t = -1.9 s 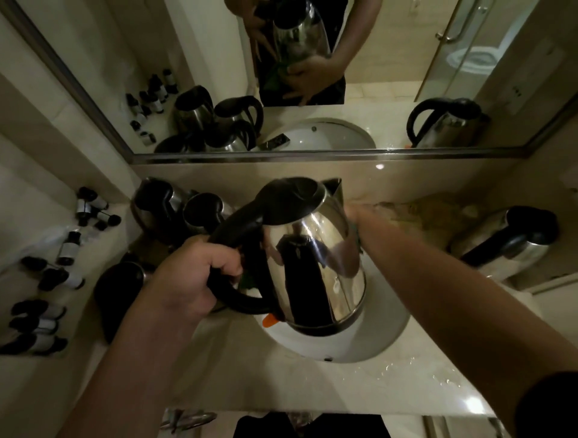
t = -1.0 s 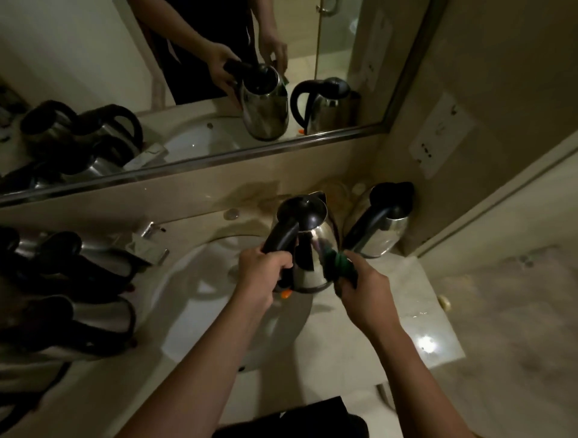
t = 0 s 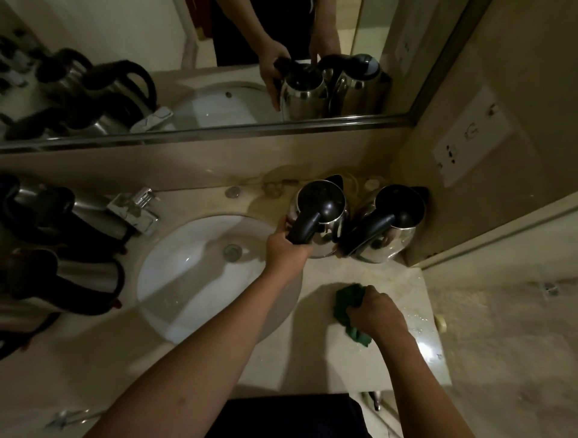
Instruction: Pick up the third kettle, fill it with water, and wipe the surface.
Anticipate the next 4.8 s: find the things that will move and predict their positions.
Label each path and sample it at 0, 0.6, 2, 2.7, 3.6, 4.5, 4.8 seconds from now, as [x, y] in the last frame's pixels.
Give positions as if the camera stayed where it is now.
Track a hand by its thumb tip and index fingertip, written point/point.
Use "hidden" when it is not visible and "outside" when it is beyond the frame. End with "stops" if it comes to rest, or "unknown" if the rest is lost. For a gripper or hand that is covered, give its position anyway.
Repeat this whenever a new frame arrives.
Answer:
polished steel kettle with orange switch: [319, 217] [295, 226] stops
brushed steel kettle with red switch: hidden [16, 292] [109, 281] [149, 255] [171, 257] stops
green cloth: [350, 312] [370, 300] stops
chrome faucet lever: [150, 195] [150, 195] [152, 190] [161, 189] stops
left hand: [312, 247]/[303, 219] [92, 324]/[83, 318] [128, 294]/[107, 315] [157, 275]/[154, 279] [158, 272]/[149, 273] stops
right hand: [348, 308]/[361, 294] [190, 308]/[163, 296] [159, 205]/[153, 213] [164, 278]/[177, 235] [169, 279]/[196, 239] [160, 274]/[191, 237] [159, 273]/[191, 236]

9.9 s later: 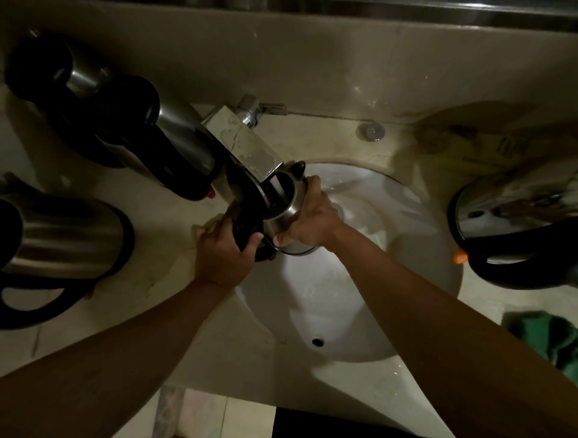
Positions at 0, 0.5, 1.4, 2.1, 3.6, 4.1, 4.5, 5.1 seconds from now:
brushed steel kettle with red switch: [277, 210] [277, 210] [278, 210] [278, 211] [278, 211] [278, 211] [278, 212] [289, 220]
chrome faucet lever: [274, 109] [274, 109] [274, 109] [274, 109] [274, 109] [274, 109] [274, 109] [262, 107]
right hand: [271, 240]/[298, 187] [271, 240]/[299, 187] [270, 240]/[298, 186] [273, 242]/[300, 188] [274, 242]/[301, 188] [276, 244]/[302, 187] [275, 246]/[304, 189] [258, 81]/[258, 93]

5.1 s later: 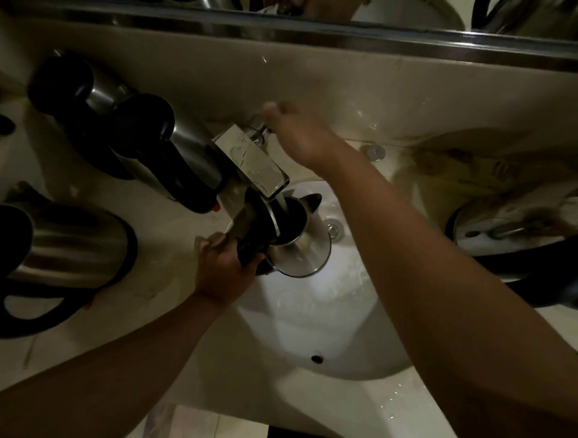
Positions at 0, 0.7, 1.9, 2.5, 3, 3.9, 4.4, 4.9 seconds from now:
brushed steel kettle with red switch: [291, 235] [295, 251] [334, 286] [312, 371] [292, 408] outside hidden hidden
green cloth: [540, 368] [540, 368] [477, 375] [419, 281] [437, 272] [480, 255] hidden [278, 368]
left hand: [260, 250]/[240, 247] [263, 267]/[252, 262] [327, 300]/[320, 283] [327, 369]/[316, 339] outside/[255, 415] outside/[249, 426] unknown
right hand: [269, 104]/[267, 114] [298, 297]/[301, 246] [519, 391]/[492, 357] [392, 337]/[410, 317] [467, 249]/[407, 236] [497, 274]/[391, 231] unknown

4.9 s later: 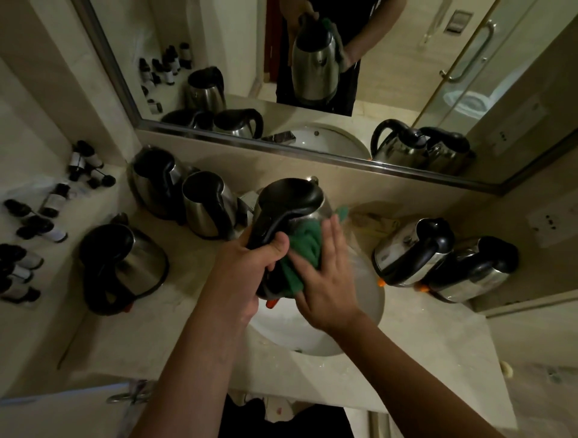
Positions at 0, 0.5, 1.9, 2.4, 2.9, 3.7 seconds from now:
brushed steel kettle with red switch: [291, 233] [293, 231] [318, 232] [329, 235] [316, 245] [310, 244]
green cloth: [305, 248] [297, 267] hidden [381, 215] [368, 216] [329, 213]
left hand: [288, 237]/[284, 259] [288, 237]/[286, 254] [310, 245]/[308, 226] [333, 253]/[325, 219] [303, 253]/[308, 276] [312, 249]/[320, 244]
right hand: [288, 272]/[287, 235] [284, 289]/[281, 262] unknown

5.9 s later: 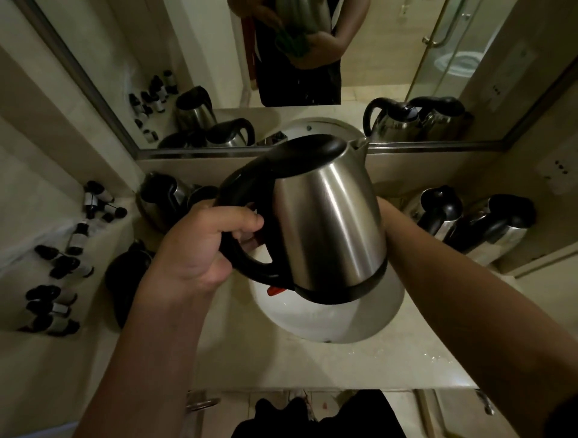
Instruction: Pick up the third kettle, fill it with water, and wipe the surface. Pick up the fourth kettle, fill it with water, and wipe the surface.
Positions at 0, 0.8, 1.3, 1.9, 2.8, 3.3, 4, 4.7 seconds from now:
brushed steel kettle with red switch: [316, 219] [300, 207] [302, 226] [440, 270] [510, 285] [510, 286] [484, 267] [484, 267]
green cloth: hidden [363, 227] [331, 210] [516, 251] outside outside [553, 329] hidden
left hand: [261, 227]/[236, 231] [280, 224]/[289, 217] [288, 246]/[274, 246] [416, 287]/[428, 243] [483, 296]/[483, 257] [493, 302]/[477, 266] [427, 305]/[419, 290] [139, 307]/[124, 311]
right hand: [340, 195]/[334, 198] [376, 207]/[349, 203] [307, 256]/[310, 215] [482, 262]/[454, 257] [548, 290]/[528, 283] [552, 289]/[528, 288] [448, 305]/[437, 306] [230, 281]/[213, 273]

